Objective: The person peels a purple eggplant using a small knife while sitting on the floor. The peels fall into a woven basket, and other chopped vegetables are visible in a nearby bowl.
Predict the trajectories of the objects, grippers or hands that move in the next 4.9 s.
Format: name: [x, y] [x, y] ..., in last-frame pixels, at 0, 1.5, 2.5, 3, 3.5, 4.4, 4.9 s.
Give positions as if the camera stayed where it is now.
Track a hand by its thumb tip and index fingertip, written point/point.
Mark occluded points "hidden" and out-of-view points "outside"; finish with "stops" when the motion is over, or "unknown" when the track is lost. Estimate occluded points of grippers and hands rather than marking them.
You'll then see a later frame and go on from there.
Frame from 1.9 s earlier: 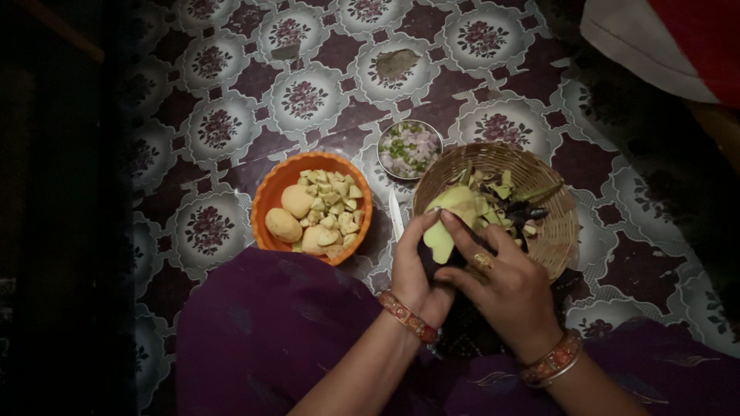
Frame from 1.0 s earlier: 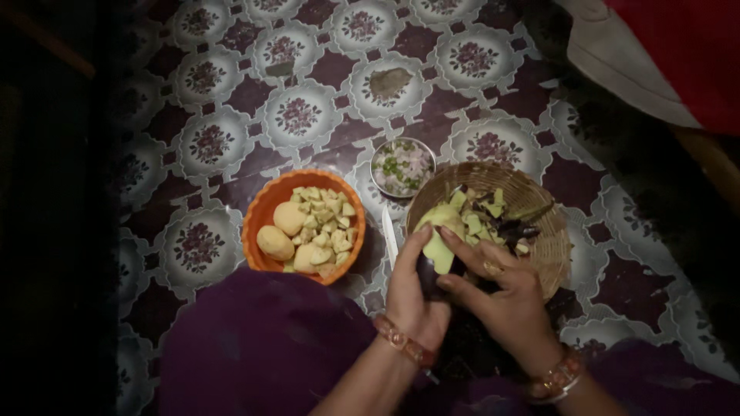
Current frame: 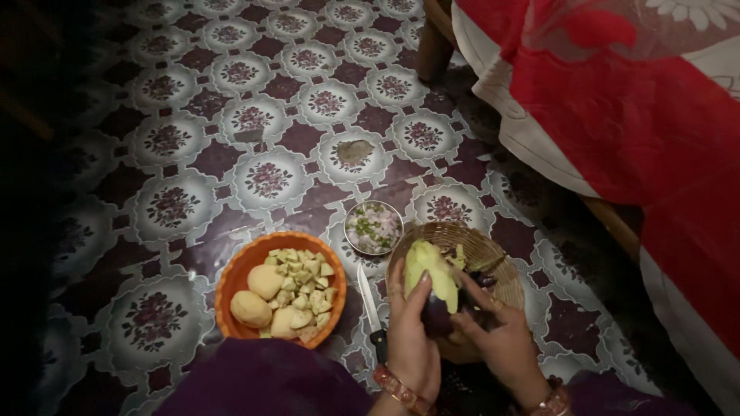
small black-handled peeling knife: [465, 295] hidden hidden hidden [473, 313] stops
left hand: [421, 277]/[408, 254] [445, 287]/[416, 267] [453, 295]/[419, 263] [452, 298]/[418, 266] [450, 296]/[415, 263] [444, 293]/[413, 268] [442, 293]/[407, 267]
right hand: [454, 320]/[461, 277] [472, 301]/[469, 275] [474, 315]/[468, 293] [478, 314]/[474, 294] [491, 308]/[491, 296] [476, 304]/[476, 298] [459, 317]/[464, 296]

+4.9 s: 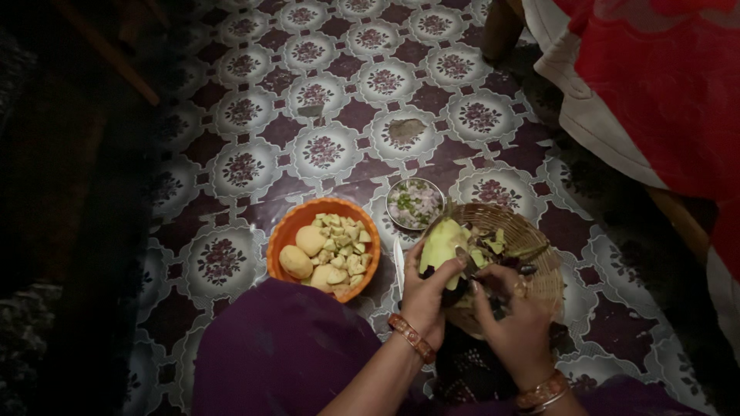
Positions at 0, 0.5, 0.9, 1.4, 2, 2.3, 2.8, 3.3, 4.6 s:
partly peeled purple eggplant: [445, 258] [446, 257] [446, 257] [429, 256] [436, 255] [435, 247] [453, 265] [453, 267] [458, 271]
small black-handled peeling knife: [483, 285] [484, 284] [485, 289] [492, 288] [526, 263] [539, 262] hidden hidden hidden
left hand: [461, 263]/[429, 241] [464, 262]/[430, 239] [463, 260]/[430, 236] [427, 245]/[423, 244] [421, 245]/[433, 240] [408, 240]/[441, 239] [443, 251]/[444, 244] [441, 258]/[446, 248] [446, 255]/[442, 250]
right hand: [475, 288]/[482, 269] [491, 292]/[489, 271] [510, 282]/[500, 270] [485, 298]/[479, 255] [520, 272]/[528, 245] [528, 267]/[552, 226] [444, 317]/[468, 251] [440, 316]/[452, 262] [491, 279]/[497, 248]

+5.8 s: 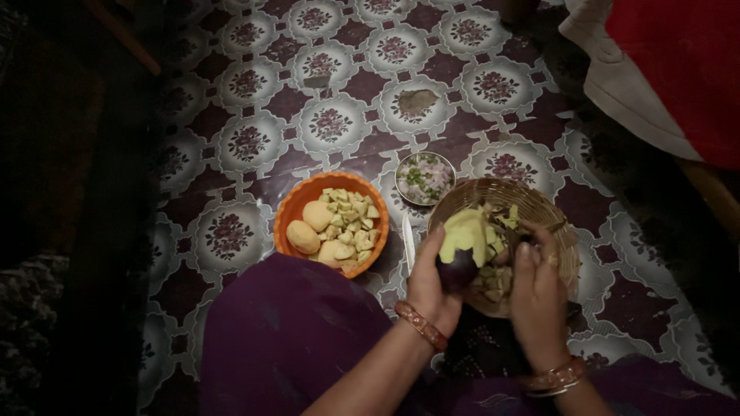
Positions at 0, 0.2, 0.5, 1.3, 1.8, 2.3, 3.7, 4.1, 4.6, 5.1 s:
partly peeled purple eggplant: [462, 247] [456, 242] [452, 241] [460, 251] [459, 254] [455, 254] [449, 257] [449, 250] stops
small black-handled peeling knife: hidden [509, 295] [509, 308] hidden hidden hidden hidden [504, 306] [510, 293] [509, 312]
left hand: [436, 231]/[450, 227] [437, 235]/[442, 222] [438, 230]/[450, 219] [453, 237]/[475, 233] [451, 241]/[470, 239] [446, 240]/[467, 242] [431, 235]/[452, 230] [439, 228]/[455, 226] [415, 230]/[451, 219] [421, 228]/[444, 215]
right hand: [528, 249]/[524, 230] [503, 255]/[504, 250] [526, 280]/[510, 263] [447, 313]/[469, 245] [446, 314]/[452, 261] [454, 310]/[446, 285] [501, 257]/[523, 220] [488, 275]/[545, 235] [511, 270]/[501, 246] [500, 287]/[502, 260]

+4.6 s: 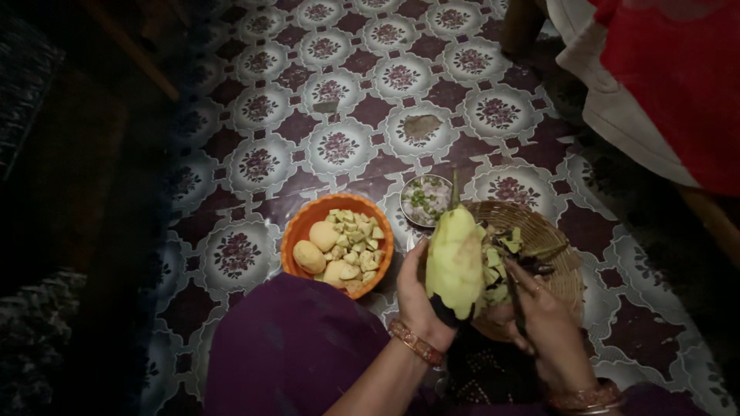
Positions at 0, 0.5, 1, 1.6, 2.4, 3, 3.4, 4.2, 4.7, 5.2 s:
partly peeled purple eggplant: [454, 265] [455, 262] [456, 277] [462, 282] [456, 285] [457, 281] [456, 281] [461, 282] [455, 278] [454, 272]
small black-handled peeling knife: [518, 310] [517, 329] [494, 307] hidden hidden hidden hidden [525, 305] [529, 323] [508, 287]
left hand: [420, 245]/[456, 234] [426, 244]/[449, 230] [444, 249]/[457, 248] [460, 266]/[451, 254] [459, 269]/[461, 258] [452, 260]/[453, 259] [452, 259]/[454, 258] [450, 256]/[472, 257] [437, 255]/[458, 256] [436, 247]/[464, 245]
right hand: [518, 286]/[507, 261] [507, 303]/[509, 275] [471, 312]/[476, 259] [454, 339]/[459, 266] [454, 341]/[451, 293] [473, 318]/[464, 290] [482, 298]/[466, 285] [531, 267]/[508, 249] [551, 274]/[526, 273] [505, 299]/[507, 257]

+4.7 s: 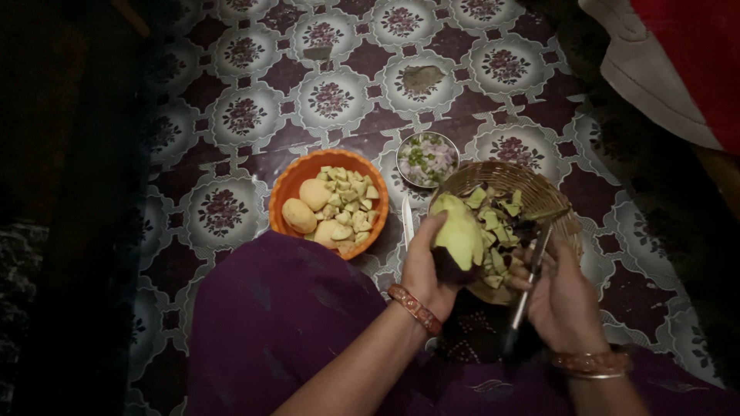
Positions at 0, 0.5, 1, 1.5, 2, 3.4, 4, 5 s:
partly peeled purple eggplant: [456, 239] [456, 233] [458, 238] [458, 238] [457, 238] [451, 234] [457, 220] [454, 219]
small black-handled peeling knife: [527, 287] [511, 249] hidden hidden hidden hidden [516, 277] hidden
left hand: [439, 215]/[460, 217] [439, 206]/[468, 206] [446, 210]/[476, 212] [444, 212]/[470, 216] [443, 213]/[468, 218] [429, 210]/[461, 206] [434, 207]/[444, 194] [445, 201]/[455, 191]
right hand: [556, 238]/[528, 237] [507, 262]/[512, 219] [452, 291]/[470, 224] [451, 289]/[454, 242] [451, 295]/[444, 257] [506, 245]/[511, 219] [508, 253]/[535, 209] [514, 249]/[502, 245]

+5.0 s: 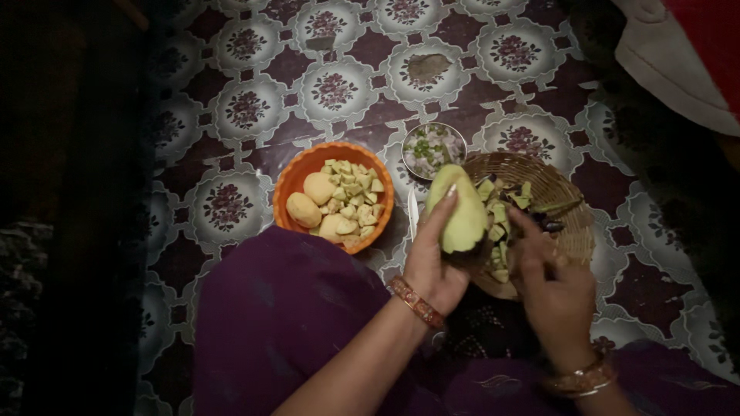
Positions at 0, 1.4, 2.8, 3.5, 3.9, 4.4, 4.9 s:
partly peeled purple eggplant: [458, 214] [468, 215] [457, 227] [454, 224] [463, 214] [458, 218] [469, 224]
small black-handled peeling knife: hidden hidden hidden [524, 282] [523, 279] [507, 263] hidden
left hand: [448, 195]/[459, 185] [441, 195]/[474, 191] [431, 209]/[463, 207] [429, 206]/[461, 203] [430, 199]/[464, 194] [439, 197]/[466, 198] [459, 203]/[487, 211]
right hand: [520, 245]/[508, 241] [485, 265]/[506, 214] [489, 259]/[470, 232] [536, 229]/[507, 223] [520, 254]/[520, 229] [479, 258]/[488, 208] [455, 280]/[476, 216]

